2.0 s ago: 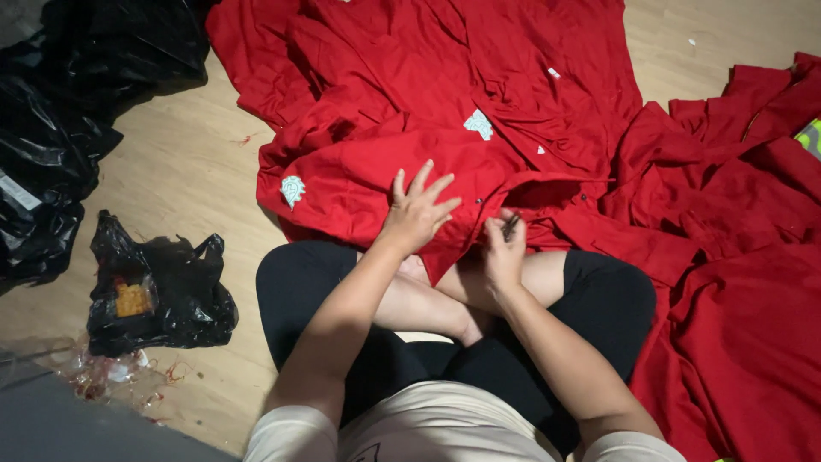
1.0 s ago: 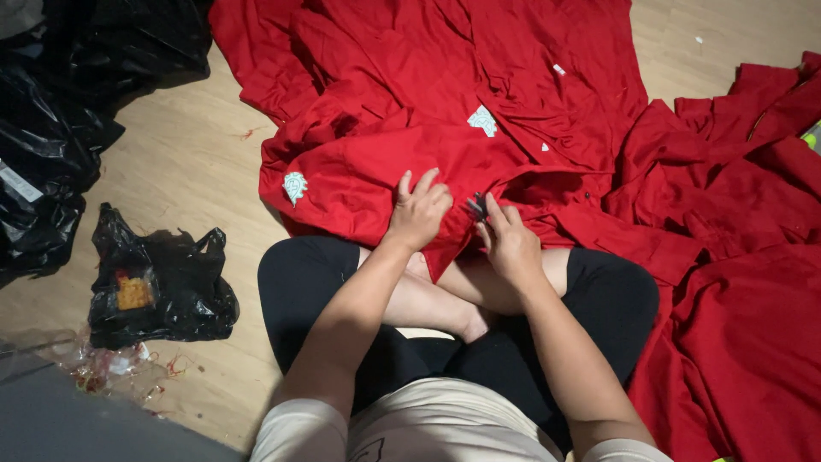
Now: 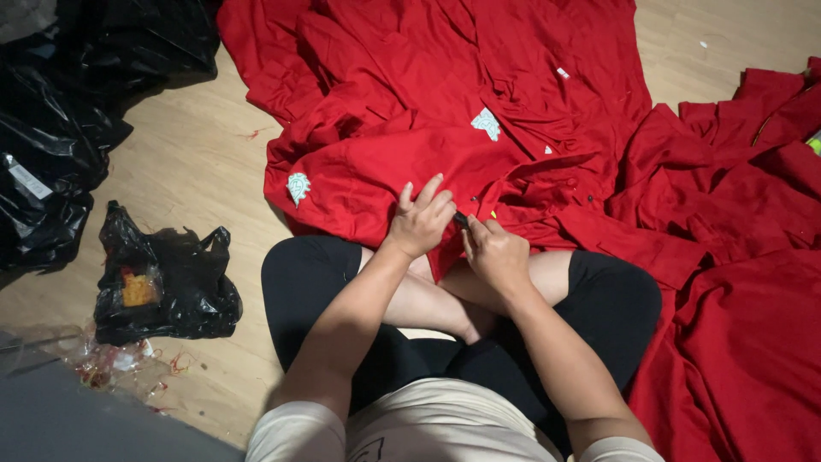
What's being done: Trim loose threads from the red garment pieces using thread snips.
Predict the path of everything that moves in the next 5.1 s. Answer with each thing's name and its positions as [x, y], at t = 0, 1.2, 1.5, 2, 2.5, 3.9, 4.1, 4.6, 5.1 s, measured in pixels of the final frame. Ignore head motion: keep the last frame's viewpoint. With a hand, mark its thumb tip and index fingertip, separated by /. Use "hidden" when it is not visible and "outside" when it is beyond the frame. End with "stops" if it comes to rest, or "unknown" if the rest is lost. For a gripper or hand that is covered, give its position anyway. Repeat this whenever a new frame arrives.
black thread snips: [462, 221] [517, 147] [519, 186] [536, 183] [529, 183] [521, 195] [528, 202] [524, 198] [512, 203]
left hand: [453, 210]/[450, 209] [418, 179]/[415, 156] [419, 179]/[413, 158] [404, 177]/[413, 170] [461, 184]/[444, 174] [406, 144]/[404, 147] [404, 156]/[401, 151] [464, 214]/[466, 181] [438, 207]/[444, 202]
right hand: [466, 234]/[467, 219] [498, 154]/[500, 151] [491, 182]/[505, 187] [514, 178]/[522, 178] [505, 179]/[513, 178] [506, 202]/[516, 192] [511, 203]/[521, 203] [519, 193]/[517, 185] [493, 196]/[498, 217]

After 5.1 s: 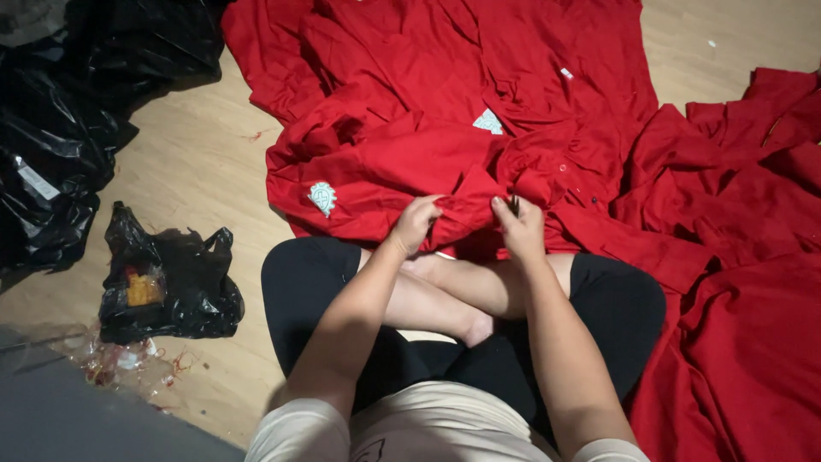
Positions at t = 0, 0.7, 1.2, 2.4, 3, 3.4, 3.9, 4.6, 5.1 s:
black thread snips: [514, 205] [455, 213] [493, 178] [442, 195] [443, 193] [445, 191] [441, 189] [506, 172] [525, 190]
left hand: [440, 209]/[446, 204] [448, 205]/[451, 208] [440, 205]/[460, 188] [428, 181]/[430, 180] [427, 179]/[428, 180] [426, 177]/[429, 178] [424, 177]/[427, 179] [398, 167]/[402, 166] [359, 154]/[364, 154]
right hand: [494, 199]/[500, 220] [452, 212]/[445, 206] [469, 183]/[471, 183] [450, 210]/[455, 186] [447, 203]/[455, 189] [449, 199]/[453, 192] [448, 201]/[454, 195] [486, 167]/[498, 154] [505, 203]/[510, 205]

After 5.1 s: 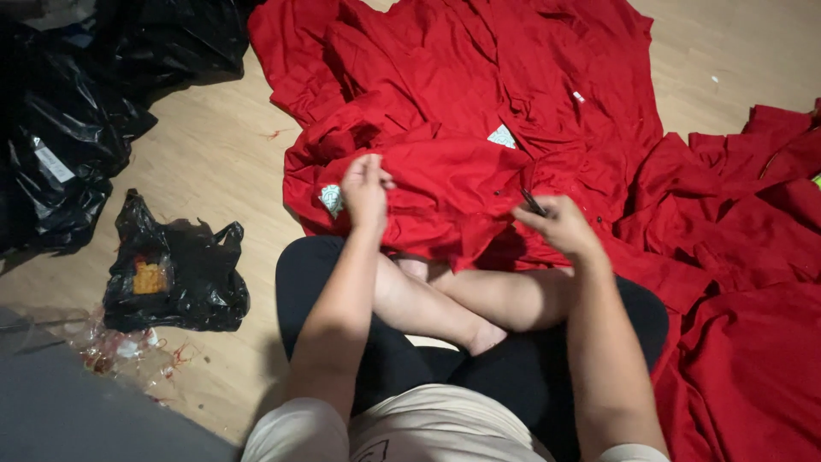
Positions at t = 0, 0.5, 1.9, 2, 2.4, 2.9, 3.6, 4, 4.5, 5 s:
black thread snips: [534, 204] [542, 209] [553, 207] [554, 207] [554, 203] [564, 201] [563, 204] [503, 235] [558, 207] [558, 203]
left hand: [374, 158]/[379, 159] [433, 197]/[435, 192] [476, 247]/[470, 248] [470, 234]/[462, 236] [365, 172]/[314, 172] [361, 173]/[357, 167] [327, 168]/[287, 164] [471, 233]/[475, 208] [416, 195]/[413, 188] [410, 196]/[410, 190]
right hand: [514, 215]/[518, 217] [523, 203]/[526, 208] [528, 213]/[538, 215] [528, 210]/[537, 212] [532, 210]/[541, 212] [538, 203]/[549, 205] [537, 207]/[548, 209] [488, 245]/[482, 232] [538, 199]/[543, 199] [546, 198]/[547, 200]

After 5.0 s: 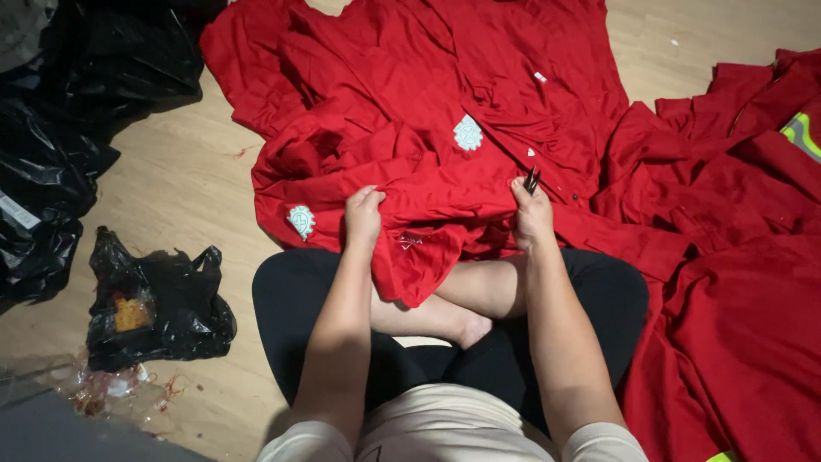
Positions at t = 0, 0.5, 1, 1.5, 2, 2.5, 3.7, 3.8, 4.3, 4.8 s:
black thread snips: [531, 182] [522, 186] [519, 191] [513, 194] [474, 212] [471, 211] [487, 205] [491, 202] [538, 191] [531, 190]
left hand: [381, 193]/[382, 187] [403, 185]/[403, 175] [471, 203]/[471, 202] [458, 199]/[458, 200] [456, 193]/[456, 197] [457, 195]/[458, 199] [447, 197]/[449, 204] [424, 186]/[433, 194] [326, 161]/[279, 153] [390, 180]/[397, 182]
right hand: [519, 178]/[519, 180] [493, 187]/[506, 192] [488, 200]/[502, 199] [504, 204]/[514, 178] [473, 227]/[484, 203] [474, 224]/[477, 209] [486, 214]/[492, 201] [488, 214]/[498, 200] [523, 181]/[528, 185] [505, 196]/[513, 183]

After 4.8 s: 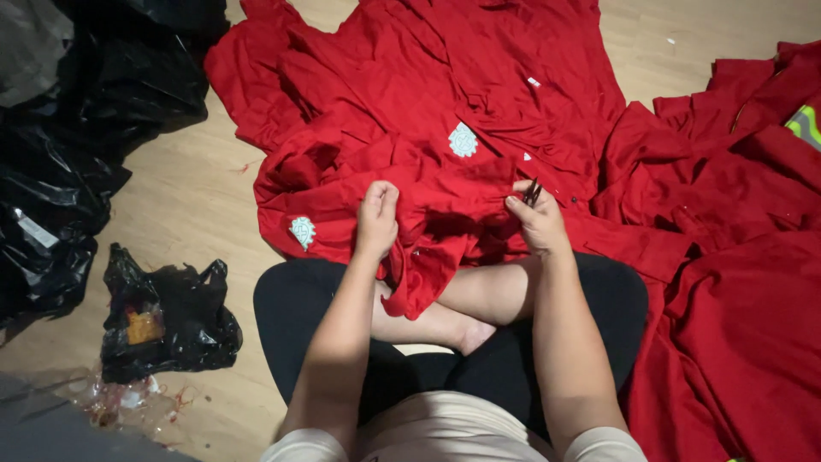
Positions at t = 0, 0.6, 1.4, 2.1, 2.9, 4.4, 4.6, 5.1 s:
black thread snips: [531, 194] [534, 193] [513, 210] [508, 214] [518, 206] [475, 209] [476, 209] [510, 218]
left hand: [390, 189]/[397, 191] [388, 188]/[394, 189] [483, 208]/[483, 202] [475, 220]/[470, 211] [468, 219]/[468, 210] [465, 212]/[466, 204] [466, 212]/[467, 203] [472, 233]/[467, 196]
right hand: [506, 200]/[513, 187] [508, 199]/[512, 185] [490, 219]/[493, 207] [487, 207]/[492, 203] [504, 202]/[498, 193] [480, 217]/[480, 205] [479, 215]/[479, 205] [487, 223]/[495, 211]

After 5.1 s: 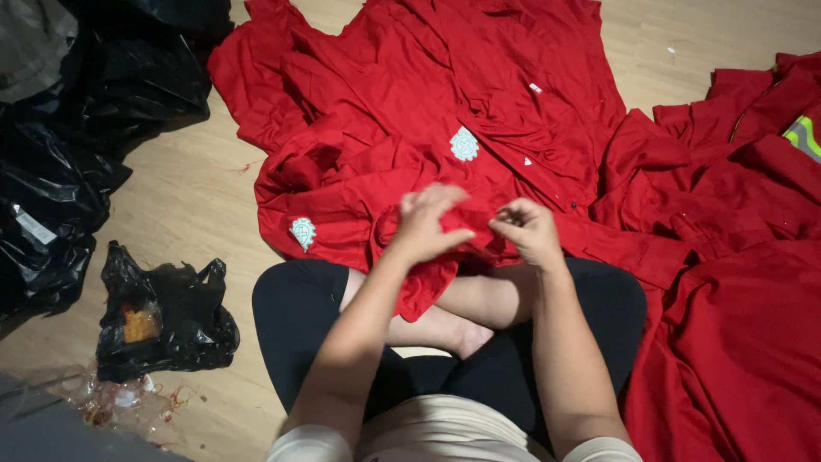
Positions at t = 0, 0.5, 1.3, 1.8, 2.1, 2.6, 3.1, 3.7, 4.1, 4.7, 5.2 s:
black thread snips: [511, 219] [577, 200] [588, 198] [589, 199] [607, 208] [618, 210] [626, 223] [483, 240] [470, 245] [470, 238] [447, 238]
left hand: [473, 233]/[468, 197] [431, 223]/[440, 227] [458, 199]/[468, 191] [494, 219]/[492, 221] [428, 190]/[437, 196] [438, 232]/[436, 229] [380, 195]/[377, 189] [343, 195]/[336, 189] [406, 218]/[403, 210] [448, 227]/[448, 216] [439, 239]/[431, 218]
right hand: [488, 224]/[496, 212] [546, 191]/[559, 190] [571, 187]/[577, 186] [569, 190]/[575, 187] [592, 190]/[601, 194] [600, 190]/[608, 195] [606, 194]/[615, 198] [484, 244]/[465, 236] [465, 251]/[459, 243] [460, 240]/[460, 236] [437, 241]/[436, 234]

